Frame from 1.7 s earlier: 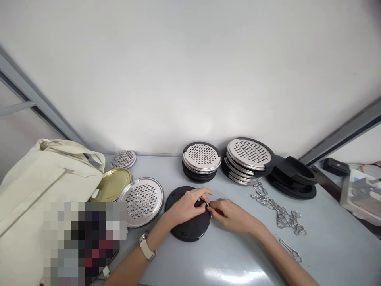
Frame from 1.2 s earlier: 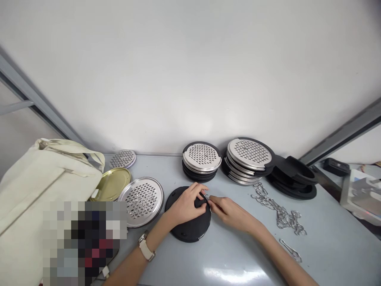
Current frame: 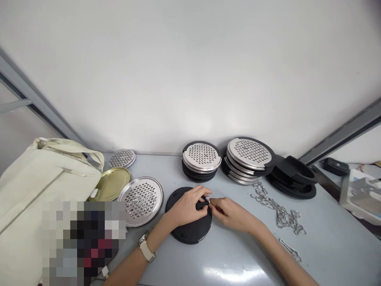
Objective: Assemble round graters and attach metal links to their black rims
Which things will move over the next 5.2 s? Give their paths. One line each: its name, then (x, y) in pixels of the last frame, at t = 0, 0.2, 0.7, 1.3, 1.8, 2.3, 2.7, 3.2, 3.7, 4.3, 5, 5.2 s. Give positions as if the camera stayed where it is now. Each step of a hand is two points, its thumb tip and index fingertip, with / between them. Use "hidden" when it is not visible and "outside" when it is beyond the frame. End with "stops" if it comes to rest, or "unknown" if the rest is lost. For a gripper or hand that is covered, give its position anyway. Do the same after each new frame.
black round grater base: (188, 215) (188, 215) (188, 215) (189, 215) (188, 214) (188, 216) (189, 216) (188, 216) (190, 223) stops
small metal link: (207, 199) (208, 199) (207, 200) (208, 201) (207, 199) (207, 201) (209, 201) (208, 202) (213, 212) stops
left hand: (205, 207)/(215, 195) (205, 207)/(214, 195) (205, 207)/(214, 198) (206, 207)/(214, 201) (204, 206)/(211, 194) (205, 208)/(214, 195) (206, 208)/(213, 194) (206, 209)/(213, 196) (209, 219)/(217, 204) (211, 220)/(218, 205) (211, 217)/(220, 206) (211, 217)/(217, 211)
right hand: (212, 207)/(220, 215) (212, 207)/(219, 216) (211, 206)/(218, 217) (211, 206)/(218, 215) (211, 203)/(216, 214) (212, 204)/(218, 215) (213, 207)/(221, 215) (213, 208)/(220, 216) (214, 215)/(219, 228) (214, 214)/(215, 227) stops

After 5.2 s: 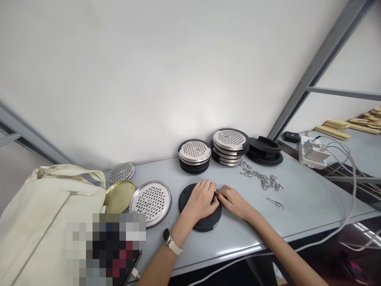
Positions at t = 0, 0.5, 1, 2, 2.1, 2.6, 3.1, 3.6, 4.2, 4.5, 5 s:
left hand: (215, 197)/(218, 191) (214, 197)/(215, 195) (215, 196)/(218, 191) (213, 196)/(218, 187) (214, 197)/(218, 186) (211, 196)/(216, 183) (213, 197)/(219, 186) (213, 197)/(219, 186) (213, 197)/(218, 185) (213, 197)/(218, 186) (213, 196)/(219, 191)

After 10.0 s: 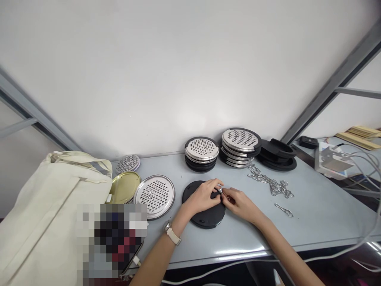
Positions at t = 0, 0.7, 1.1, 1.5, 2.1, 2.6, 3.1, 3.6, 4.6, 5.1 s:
right hand: (222, 196)/(228, 203) (222, 195)/(226, 203) (222, 196)/(225, 203) (222, 193)/(221, 199) (222, 193)/(224, 202) (222, 193)/(225, 203) stops

